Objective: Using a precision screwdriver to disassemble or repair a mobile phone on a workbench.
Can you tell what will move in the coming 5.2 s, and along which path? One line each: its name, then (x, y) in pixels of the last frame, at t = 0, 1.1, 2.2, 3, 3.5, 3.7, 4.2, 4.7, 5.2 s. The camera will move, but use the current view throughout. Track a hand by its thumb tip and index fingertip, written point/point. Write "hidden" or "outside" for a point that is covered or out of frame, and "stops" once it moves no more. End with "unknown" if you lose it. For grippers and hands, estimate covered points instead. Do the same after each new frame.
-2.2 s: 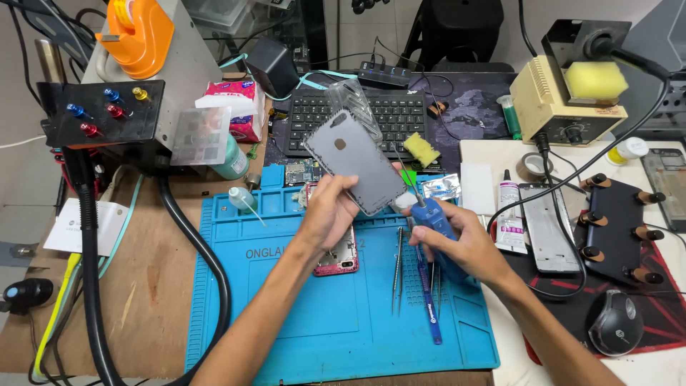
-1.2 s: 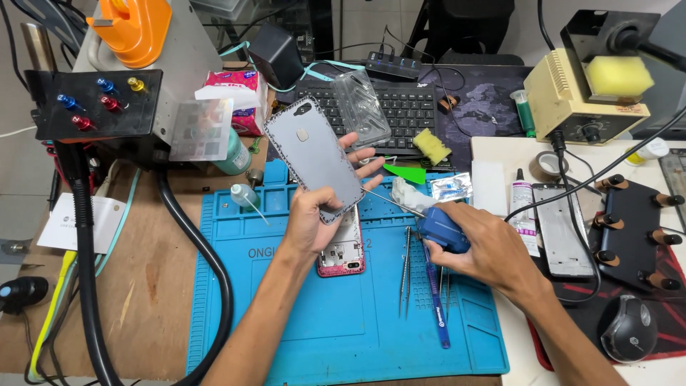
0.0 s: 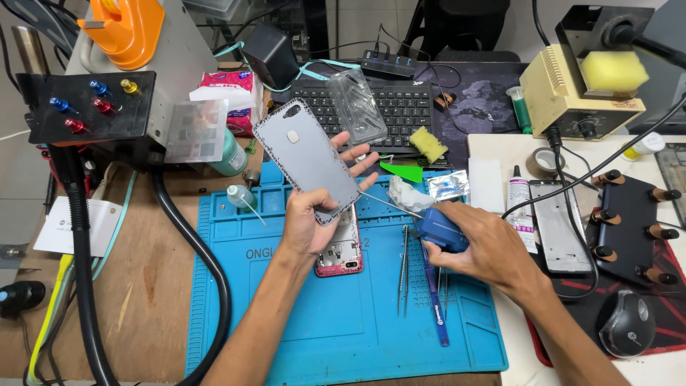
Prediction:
blue electric screwdriver tool: (442, 231) (439, 231) (439, 231) (438, 233) (434, 237) (436, 234) (436, 234) (431, 237) (428, 240)
left hand: (333, 209)/(345, 135) (326, 207)/(334, 131) (329, 207)/(332, 131) (327, 206)/(329, 131) (331, 209)/(335, 134) (330, 208)/(333, 132) (327, 208)/(331, 131) stops
right hand: (422, 248)/(430, 212) (420, 247)/(428, 211) (418, 245)/(429, 211) (417, 249)/(425, 213) (413, 255)/(420, 218) (414, 250)/(423, 213) (413, 252)/(423, 215) (410, 255)/(418, 217) (407, 258)/(414, 220)

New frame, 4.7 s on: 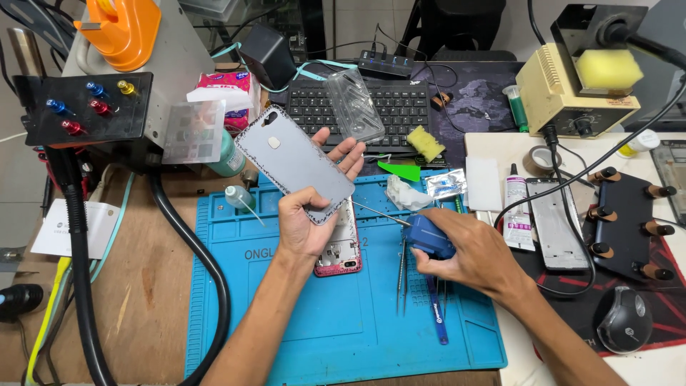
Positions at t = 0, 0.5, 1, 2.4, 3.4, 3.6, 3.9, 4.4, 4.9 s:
gray phone back cover: (295, 164) (294, 164) (308, 158) (312, 150) stops
blue electric screwdriver tool: (430, 237) (426, 240) (438, 228) (447, 221) stops
left hand: (324, 207)/(326, 131) (323, 206)/(325, 130) (335, 174)/(329, 137) (354, 159)/(346, 157) (347, 163)/(343, 156) stops
right hand: (409, 255)/(416, 217) (406, 258)/(412, 220) (422, 242)/(429, 205) (425, 236)/(438, 197) (422, 239)/(434, 201) (426, 236)/(437, 198) (425, 238)/(436, 201) stops

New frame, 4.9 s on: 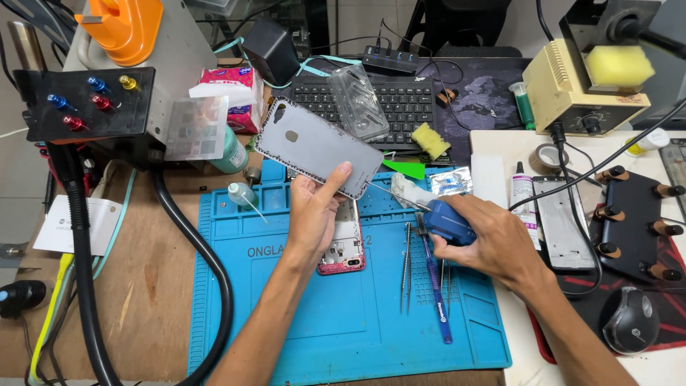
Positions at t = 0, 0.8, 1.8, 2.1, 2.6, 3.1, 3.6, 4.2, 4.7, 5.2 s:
right hand: (428, 239)/(439, 202) (425, 239)/(437, 201) (423, 241)/(433, 205) stops

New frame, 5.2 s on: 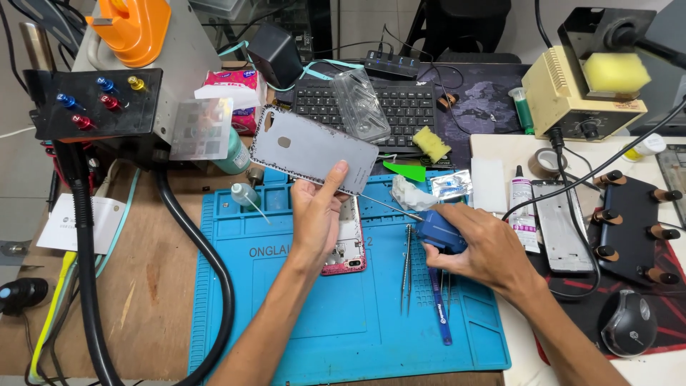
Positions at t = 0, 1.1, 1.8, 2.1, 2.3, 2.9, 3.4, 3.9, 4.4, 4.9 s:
gray phone back cover: (314, 150) (322, 154) (323, 158) (321, 160) (314, 156) (330, 160) (467, 268) (467, 268) (495, 286) (525, 303)
blue electric screwdriver tool: (442, 232) (444, 228) (439, 235) (440, 235) (443, 231) (452, 227) (471, 245) (485, 250) (489, 251) (501, 263)
left hand: (349, 163)/(343, 158) (354, 166)/(349, 162) (357, 168)/(352, 161) (354, 163)/(349, 158) (348, 166)/(343, 162) (357, 172)/(340, 161) (421, 222)/(411, 172) (404, 200)/(402, 200) (392, 192)/(392, 195) (339, 156)/(341, 160)
right hand: (422, 247)/(430, 211) (423, 243)/(433, 208) (416, 252)/(425, 214) (418, 252)/(427, 215) (421, 246)/(432, 210) (438, 243)/(433, 214) (459, 231)/(424, 217) (455, 267)/(439, 248) (456, 273)/(463, 258) (469, 285)/(487, 273)

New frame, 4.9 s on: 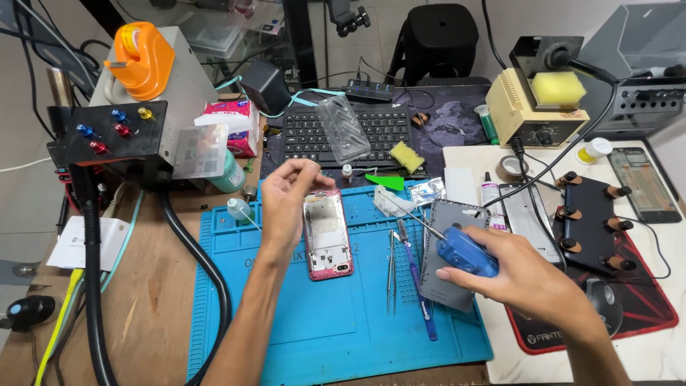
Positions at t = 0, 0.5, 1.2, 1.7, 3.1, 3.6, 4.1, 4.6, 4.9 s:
gray phone back cover: (452, 255) (433, 249) (419, 251) (417, 263) (408, 218) (332, 159) (364, 120) (349, 133) (347, 135)
blue electric screwdriver tool: (467, 253) (449, 248) (430, 256) (441, 265) (443, 226) (444, 221) (454, 209) (438, 218) (437, 220)
left hand: (320, 165)/(322, 169) (385, 200)/(387, 201) (361, 187)/(364, 189) (349, 179)/(351, 195) (407, 231)/(415, 207) (349, 178)/(345, 170) (370, 149)/(376, 146) (362, 154)/(373, 161) (362, 156)/(374, 165)
right hand: (441, 274)/(457, 264) (414, 257)/(422, 239) (404, 268)/(414, 257) (414, 277)/(435, 275) (416, 227)/(408, 211) (425, 232)/(428, 207) (435, 223)/(445, 190) (421, 232)/(432, 199) (418, 234)/(429, 200)

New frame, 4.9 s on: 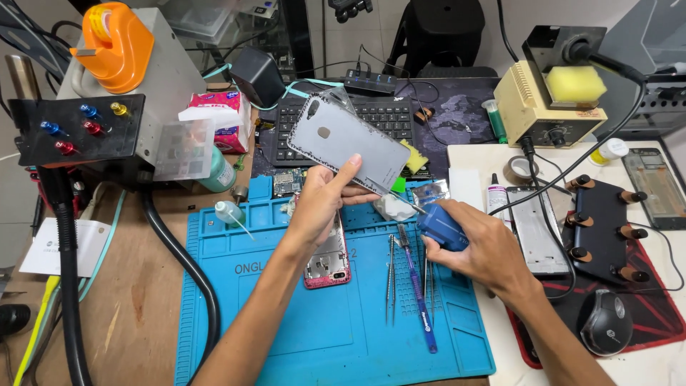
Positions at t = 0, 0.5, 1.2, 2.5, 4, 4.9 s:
left hand: (363, 158)/(376, 168) (362, 160)/(376, 170) (356, 157)/(369, 165) (350, 154)/(363, 161) (360, 160)/(373, 165) (366, 162)/(377, 168)

